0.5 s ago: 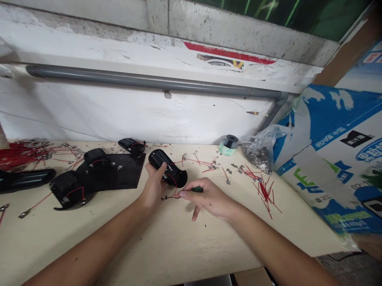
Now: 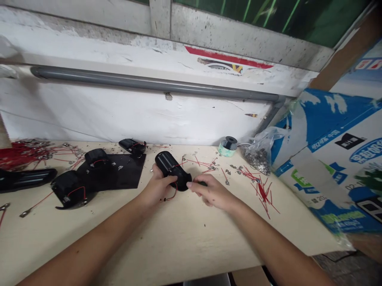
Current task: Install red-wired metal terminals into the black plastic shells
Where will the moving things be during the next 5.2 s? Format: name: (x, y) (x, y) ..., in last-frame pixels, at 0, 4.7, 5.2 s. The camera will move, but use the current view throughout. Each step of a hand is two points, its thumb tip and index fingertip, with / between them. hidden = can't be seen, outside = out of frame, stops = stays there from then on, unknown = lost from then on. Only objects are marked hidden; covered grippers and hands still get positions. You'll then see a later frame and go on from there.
black plastic shell with red wire: (69, 189) (139, 194) (178, 196)
left hand: (179, 174)/(167, 164) (147, 203)/(138, 187) (185, 180)/(168, 188)
right hand: (187, 183)/(197, 192) (225, 270)/(223, 265) (186, 170)/(181, 173)

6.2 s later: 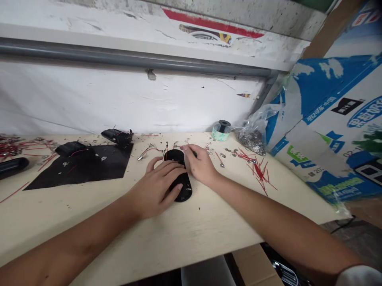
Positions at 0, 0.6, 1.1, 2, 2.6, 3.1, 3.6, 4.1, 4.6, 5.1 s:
black plastic shell with red wire: (178, 176) (168, 171) (169, 167) (159, 190) (164, 192) stops
green-handled screwdriver: (194, 153) hidden hidden (191, 168) (190, 166) (185, 163) (180, 159) (181, 158) (183, 156) (177, 160)
left hand: (180, 186)/(189, 176) (178, 177)/(176, 162) (170, 169)/(173, 154) (172, 171)/(170, 169) (164, 161)/(163, 164) (175, 170)/(172, 176) (175, 172)/(169, 181) (175, 172)/(172, 180) stops
right hand: (185, 146)/(180, 152) (178, 197)/(176, 173) (186, 181)/(182, 165) (178, 194)/(170, 172) (175, 171)/(172, 170) (180, 157)/(174, 150) (176, 154)/(178, 152) (181, 154)/(175, 154) (178, 155)/(178, 155) (171, 161)/(176, 163)

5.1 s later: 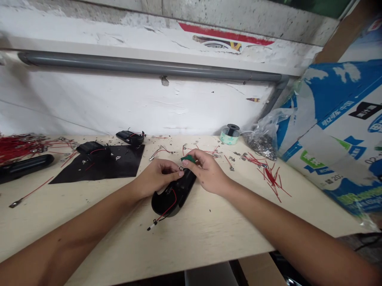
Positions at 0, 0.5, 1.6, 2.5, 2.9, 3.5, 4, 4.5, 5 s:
black plastic shell with red wire: (174, 193) (173, 194) (171, 194) (175, 188) (183, 182) (186, 185) (185, 180) (186, 175) (187, 180)
green-handled screwdriver: (189, 160) (187, 163) (186, 163) (196, 168) (201, 170) (200, 160) (202, 157) (206, 155) (204, 157)
left hand: (188, 173)/(183, 179) (186, 173)/(184, 178) (184, 174)/(182, 179) (183, 166)/(177, 169) (177, 164)/(178, 151) (171, 164)/(182, 165) (180, 170)/(186, 169) (182, 168)/(186, 170) (183, 171)/(184, 176)
right hand: (183, 160)/(188, 163) (182, 164)/(185, 167) (182, 166)/(189, 174) (187, 168)/(195, 175) (187, 157)/(188, 161) (186, 159)/(186, 161) (187, 154)/(190, 158) (190, 151)/(192, 154) (189, 155)/(190, 157)

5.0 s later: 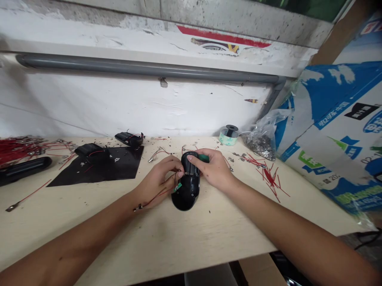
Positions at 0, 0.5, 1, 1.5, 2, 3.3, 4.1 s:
black plastic shell with red wire: (187, 181) (186, 182) (186, 184) (186, 184) (187, 184) (186, 184) (189, 165)
green-handled screwdriver: (203, 158) (202, 159) (201, 160) (202, 160) (202, 160) (202, 160) (211, 152)
left hand: (182, 173)/(184, 177) (183, 171)/(186, 175) (184, 173)/(184, 177) (183, 176)/(186, 181) (179, 176)/(187, 182) (181, 176)/(186, 182) (181, 173)/(182, 170)
right hand: (188, 156)/(189, 158) (187, 156)/(187, 159) (186, 159)/(187, 163) (187, 158)/(188, 163) (187, 158)/(188, 162) (186, 158)/(188, 163) (196, 146)/(199, 147)

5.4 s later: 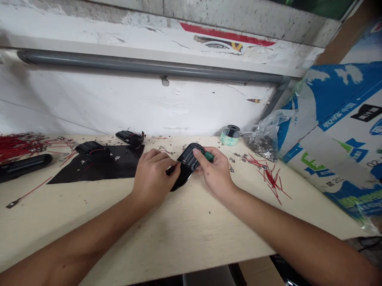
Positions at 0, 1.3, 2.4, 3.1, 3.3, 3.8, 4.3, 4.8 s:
left hand: (178, 163)/(177, 169) (179, 166)/(177, 173) (174, 157)/(179, 163) (180, 169)/(187, 166) (179, 170)/(185, 167) (181, 173)/(184, 167) (182, 169)/(186, 166) (182, 173)/(188, 169)

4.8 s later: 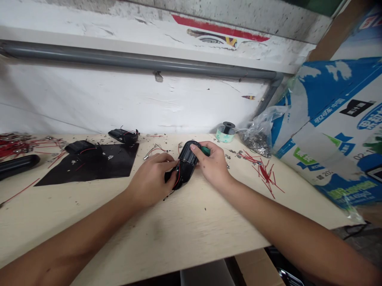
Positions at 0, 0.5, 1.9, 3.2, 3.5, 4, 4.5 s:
black plastic shell with red wire: (184, 164) (184, 164) (186, 162) (177, 165) stops
green-handled screwdriver: (205, 150) (204, 150) (207, 149) hidden (193, 159) (191, 156) (189, 153)
left hand: (176, 171)/(183, 167) (176, 168)/(182, 166) (179, 171)/(183, 164) (174, 162)/(177, 163) (175, 161)/(176, 161) (175, 163)/(179, 160) (176, 161)/(180, 157)
right hand: (191, 144)/(194, 148) (191, 143)/(194, 148) (193, 142)/(196, 146) (182, 154)/(184, 155) (180, 156)/(182, 162) (185, 152)/(186, 153) (182, 154)/(183, 151)

